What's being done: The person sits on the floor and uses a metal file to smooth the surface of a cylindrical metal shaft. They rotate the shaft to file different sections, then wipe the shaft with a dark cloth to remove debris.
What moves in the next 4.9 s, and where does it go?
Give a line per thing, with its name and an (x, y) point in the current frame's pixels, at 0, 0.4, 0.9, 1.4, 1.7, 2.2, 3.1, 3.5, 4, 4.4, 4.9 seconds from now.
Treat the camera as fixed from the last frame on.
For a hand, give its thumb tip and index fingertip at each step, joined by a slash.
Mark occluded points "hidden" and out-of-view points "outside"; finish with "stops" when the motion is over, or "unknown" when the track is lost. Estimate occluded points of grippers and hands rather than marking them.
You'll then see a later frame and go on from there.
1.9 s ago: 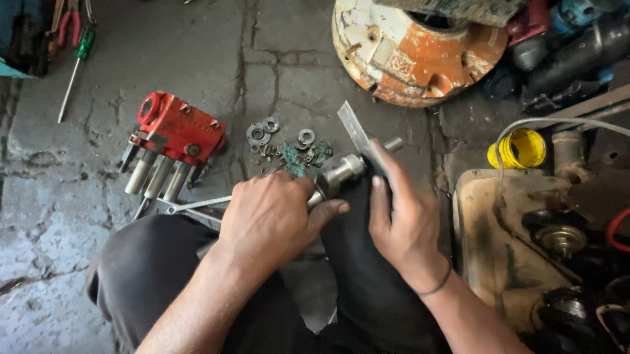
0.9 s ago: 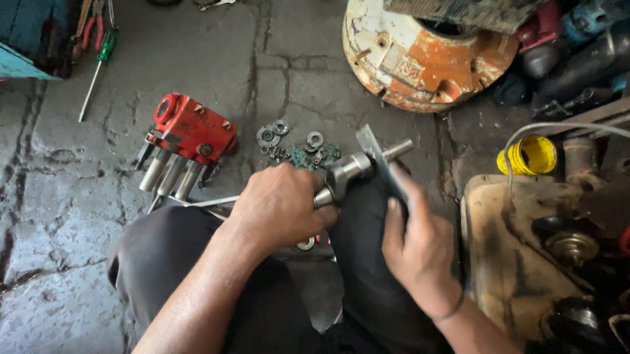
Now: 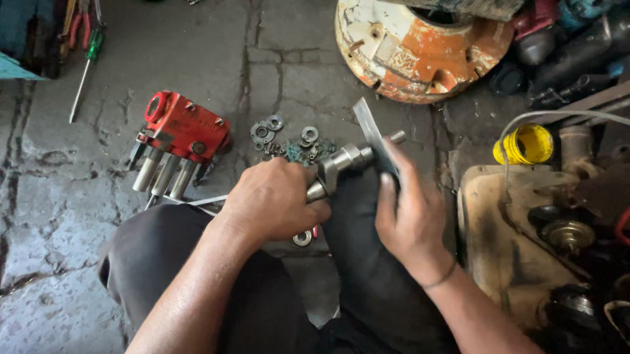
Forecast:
steel crankshaft: (306, 192) (304, 195) (311, 190) (302, 179) (303, 178) (306, 184) (305, 189) stops
flat metal file blade: (377, 141) (371, 153) (388, 138) (370, 129) (373, 128) (374, 132) (372, 154) (381, 154) (372, 161) (371, 146) (371, 132)
left hand: (319, 210)/(302, 197) (320, 208)/(300, 198) (331, 211)/(308, 188) (322, 196)/(305, 178) (305, 185)/(300, 179) (312, 194)/(301, 183) (319, 203)/(301, 188) (315, 204)/(297, 192) (320, 204)/(298, 191) (319, 205)/(304, 188) (321, 206)/(305, 190)
right hand: (387, 182)/(388, 147) (384, 183)/(385, 147) (394, 180)/(399, 144) (384, 171)/(384, 139) (387, 172)/(387, 139) (386, 175)/(388, 142) (380, 180)/(384, 141) (387, 177)/(391, 140) (381, 181)/(385, 143) (381, 176)/(380, 142) (380, 174)/(380, 137)

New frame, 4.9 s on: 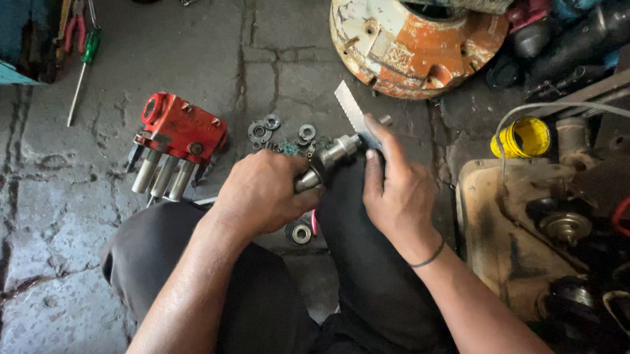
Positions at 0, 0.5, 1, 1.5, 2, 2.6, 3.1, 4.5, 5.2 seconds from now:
flat metal file blade: (360, 123) (357, 130) (362, 142) (358, 136) (362, 118) (368, 158) (358, 132) (364, 141) (361, 122)
left hand: (314, 198)/(298, 183) (316, 196)/(295, 177) (312, 191)/(296, 173) (288, 174)/(288, 165) (287, 176)/(289, 167) (296, 182)/(285, 157) (305, 188)/(285, 160) (335, 178)/(294, 181) (327, 189)/(296, 174)
right hand: (371, 164)/(369, 127) (367, 161)/(366, 125) (367, 162)/(369, 122) (368, 169)/(370, 135) (373, 159)/(374, 125) (376, 176)/(380, 137) (370, 168)/(372, 135) (372, 170)/(375, 134) (372, 157)/(374, 121)

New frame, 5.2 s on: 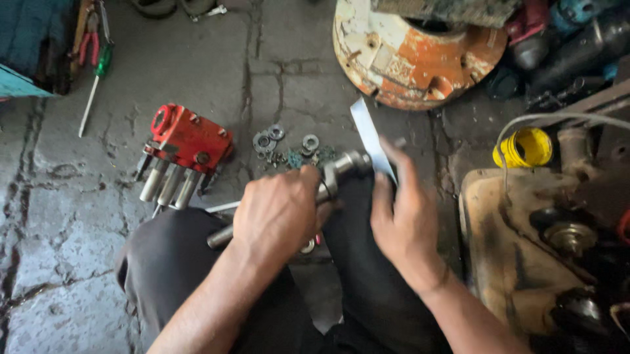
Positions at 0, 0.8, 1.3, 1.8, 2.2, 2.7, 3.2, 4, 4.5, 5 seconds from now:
steel crankshaft: (308, 192) (310, 193) (308, 200) (311, 195) (304, 195) (308, 197) (309, 200) (311, 200) (314, 209) (306, 178)
flat metal file blade: (373, 142) (379, 150) (379, 176) (379, 146) (374, 143) (379, 141) (380, 178) (380, 178) (395, 155) (372, 138)
left hand: (338, 207)/(307, 191) (349, 210)/(322, 181) (333, 215)/(308, 183) (347, 206)/(312, 197) (333, 214)/(307, 191) (310, 193)/(303, 187) (315, 199)/(305, 186) (326, 218)/(311, 197) (334, 231)/(319, 209) (329, 185)/(305, 178)
right hand: (384, 176)/(387, 142) (385, 178)/(389, 146) (388, 195)/(394, 160) (385, 186)/(388, 153) (389, 188)/(392, 155) (389, 177)/(391, 145) (386, 193)/(392, 157) (388, 198)/(394, 162) (399, 196)/(407, 163) (384, 177)/(387, 143)

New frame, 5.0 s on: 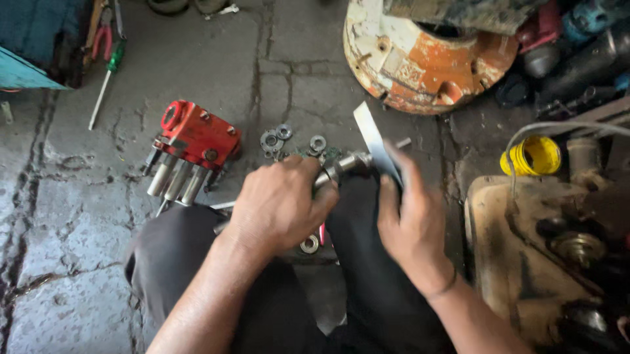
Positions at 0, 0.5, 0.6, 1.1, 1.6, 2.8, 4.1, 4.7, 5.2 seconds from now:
steel crankshaft: (312, 183) (319, 198) (321, 195) (315, 188) (316, 192) (313, 201) (315, 213) (316, 197) (312, 187)
flat metal file blade: (378, 146) (400, 172) (401, 161) (378, 143) (381, 161) (395, 181) (395, 163) (389, 159) (451, 131)
left hand: (335, 190)/(311, 183) (333, 209)/(312, 179) (336, 211)/(314, 180) (337, 196)/(310, 182) (329, 204)/(309, 185) (324, 217)/(311, 192) (332, 236)/(314, 211) (339, 218)/(313, 204) (326, 205)/(306, 187)
right hand: (389, 184)/(393, 151) (403, 193)/(412, 159) (405, 193)/(412, 160) (390, 187)/(393, 156) (391, 184)/(391, 152) (402, 198)/(406, 165) (398, 196)/(405, 162) (400, 195)/(403, 163) (439, 154)/(447, 136)

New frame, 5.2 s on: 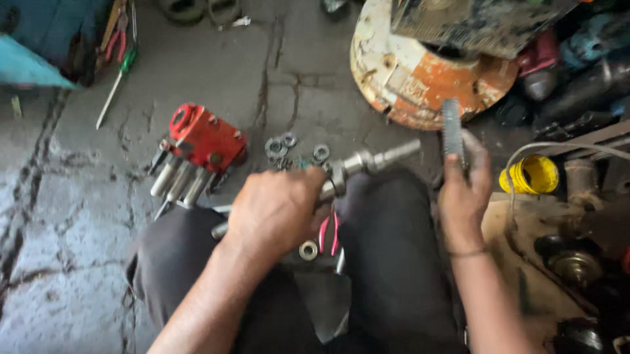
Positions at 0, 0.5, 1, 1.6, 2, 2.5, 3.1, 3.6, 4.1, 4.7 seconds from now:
steel crankshaft: (317, 188) (264, 154) (241, 151) (307, 164) (305, 194) (296, 197) (243, 214) (273, 213) (289, 188) (286, 185)
small dark cloth: hidden hidden hidden hidden hidden hidden hidden (390, 157) (389, 188) (371, 190)
left hand: (329, 205)/(311, 187) (285, 177)/(284, 159) (210, 138)/(251, 160) (328, 168)/(305, 200) (359, 206)/(303, 203) (350, 209)/(296, 204) (293, 213)/(240, 220) (327, 217)/(270, 220) (345, 208)/(291, 199) (338, 205)/(291, 194)
right hand: (441, 160)/(450, 143) (412, 184)/(415, 180) (418, 183)/(418, 182) (451, 145)/(461, 114) (380, 208)/(372, 174) (370, 220)/(375, 192) (406, 226)/(398, 216) (385, 168)/(387, 164) (394, 203)/(385, 179) (355, 200)/(350, 189)

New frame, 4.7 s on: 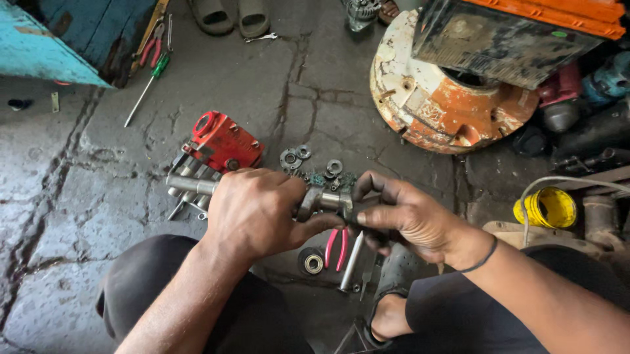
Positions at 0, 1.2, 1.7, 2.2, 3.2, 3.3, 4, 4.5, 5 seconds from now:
steel crankshaft: (285, 199) (277, 201) (279, 202) (299, 173) (275, 163) (273, 163) (268, 165) (262, 164) (262, 164)
small dark cloth: (369, 211) (361, 216) (367, 220) (374, 197) (348, 181) (342, 185) stops
left hand: (334, 223)/(290, 207) (324, 223)/(280, 207) (324, 225)/(281, 207) (197, 106)/(238, 111) (236, 113)/(250, 134) (236, 114)/(250, 135) (233, 116)/(242, 134) (236, 117)/(242, 129) (239, 124)/(244, 139)
right hand: (351, 220)/(349, 208) (350, 210)/(349, 215) (355, 200)/(340, 223) (367, 197)/(372, 189) (330, 186)/(340, 166) (328, 195)/(339, 174) (317, 195)/(331, 174) (336, 182)/(332, 183) (325, 197)/(338, 179)

